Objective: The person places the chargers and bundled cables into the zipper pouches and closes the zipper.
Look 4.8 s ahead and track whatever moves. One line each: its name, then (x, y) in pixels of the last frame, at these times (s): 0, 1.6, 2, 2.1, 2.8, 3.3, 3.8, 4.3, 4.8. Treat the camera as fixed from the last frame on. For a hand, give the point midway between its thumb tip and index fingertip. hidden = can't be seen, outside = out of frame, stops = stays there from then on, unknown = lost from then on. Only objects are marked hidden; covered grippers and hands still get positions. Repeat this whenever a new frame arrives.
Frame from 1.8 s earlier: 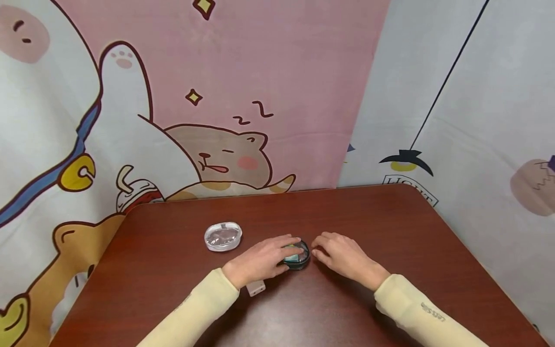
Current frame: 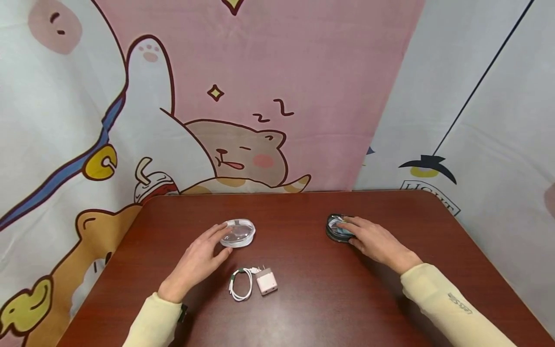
white-rimmed clear zipper pouch: (237, 233) (239, 234) (260, 221) (257, 215) (278, 232) (279, 233) (283, 234) stops
left hand: (237, 240) (246, 229) (262, 211) (264, 213) (273, 223) (267, 221) (276, 231) stops
right hand: (351, 234) (333, 255) (332, 244) (326, 242) (300, 232) (307, 231) (308, 232) (307, 236) (305, 238)

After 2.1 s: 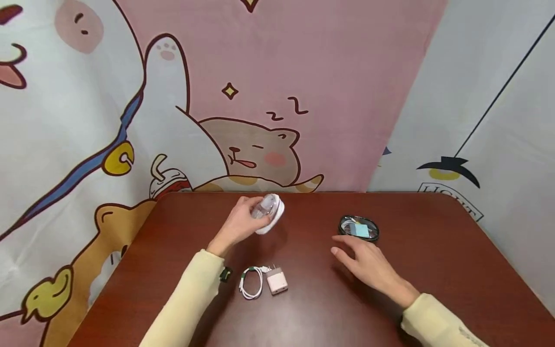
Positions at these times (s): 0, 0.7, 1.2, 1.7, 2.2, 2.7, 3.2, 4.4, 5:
white-rimmed clear zipper pouch: (269, 214) (290, 233) (291, 233) (295, 235) (295, 235) (295, 238) (290, 240) (277, 240) (275, 240)
left hand: (276, 212) (285, 223) (279, 221) (288, 232) (291, 236) (288, 233) (288, 232) (275, 229) (272, 230)
right hand: (338, 244) (312, 233) (320, 233) (320, 233) (319, 237) (318, 239) (313, 241) (283, 278) (281, 285)

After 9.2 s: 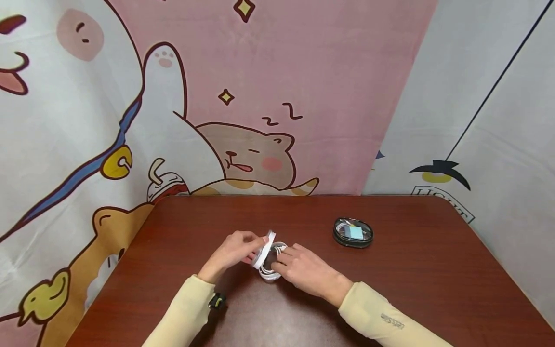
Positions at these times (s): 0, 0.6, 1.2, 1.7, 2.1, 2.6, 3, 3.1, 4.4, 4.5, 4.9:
white-rimmed clear zipper pouch: (270, 258) (271, 256) (273, 254) (275, 253) (276, 253) (278, 252) (281, 253) (282, 254) (286, 260) stops
coiled white cable: (273, 261) (274, 258) (275, 258) (278, 257) (277, 258) (280, 257) (283, 259) (283, 259) (287, 266) stops
pale pink wall charger: hidden (298, 270) (299, 270) (299, 270) (298, 271) (303, 273) (309, 272) (310, 271) (298, 265) (296, 265) (292, 266)
left hand: (271, 243) (271, 242) (276, 242) (278, 241) (278, 241) (282, 240) stops
right hand: (285, 268) (302, 268) (299, 263) (297, 264) (297, 268) (309, 276) (314, 271) (313, 268) (303, 266) (301, 266) (297, 269)

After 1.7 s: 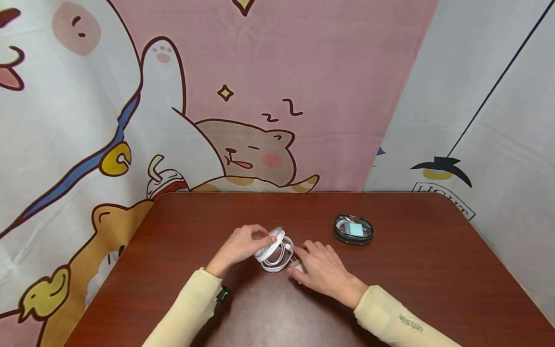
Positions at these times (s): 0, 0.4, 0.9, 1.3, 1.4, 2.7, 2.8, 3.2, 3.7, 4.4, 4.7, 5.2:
white-rimmed clear zipper pouch: (275, 251) (275, 250) (278, 250) (281, 251) (282, 251) (285, 257) (286, 257) (287, 258) (287, 258) (292, 259) (294, 259) (298, 259)
coiled white cable: (277, 254) (277, 255) (280, 255) (283, 257) (283, 257) (287, 263) (287, 263) (289, 267) (289, 267) (292, 266) (294, 265) hidden
left hand: (278, 239) (278, 238) (282, 238) (284, 238) (285, 238) (284, 239) (284, 239) (285, 240) (285, 241) (294, 246) (300, 252) (305, 260)
right hand: (297, 261) (297, 265) (309, 273) (314, 269) (313, 266) (303, 264) (301, 264) (297, 266) (297, 268) (327, 245) (333, 244) (333, 245)

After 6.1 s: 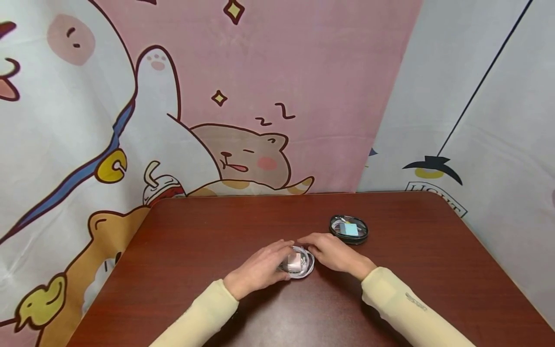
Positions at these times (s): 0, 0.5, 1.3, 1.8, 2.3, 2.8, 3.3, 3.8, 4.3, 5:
right hand: (311, 246) (309, 250) (322, 254) (326, 265) (324, 261) (319, 252) (320, 253) (322, 258) (322, 261) (316, 251)

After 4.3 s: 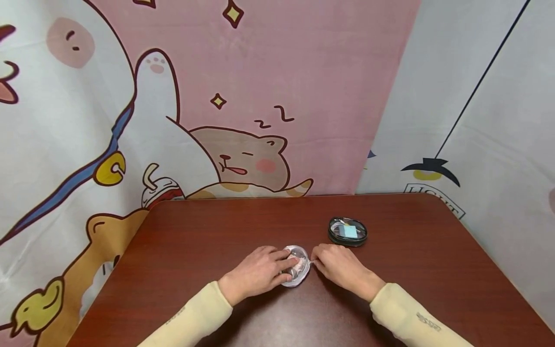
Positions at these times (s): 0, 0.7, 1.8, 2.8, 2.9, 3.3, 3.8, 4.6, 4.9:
right hand: (321, 263) (315, 253) (318, 270) (319, 255) (319, 255) (320, 258) (321, 265) (318, 263) (319, 260)

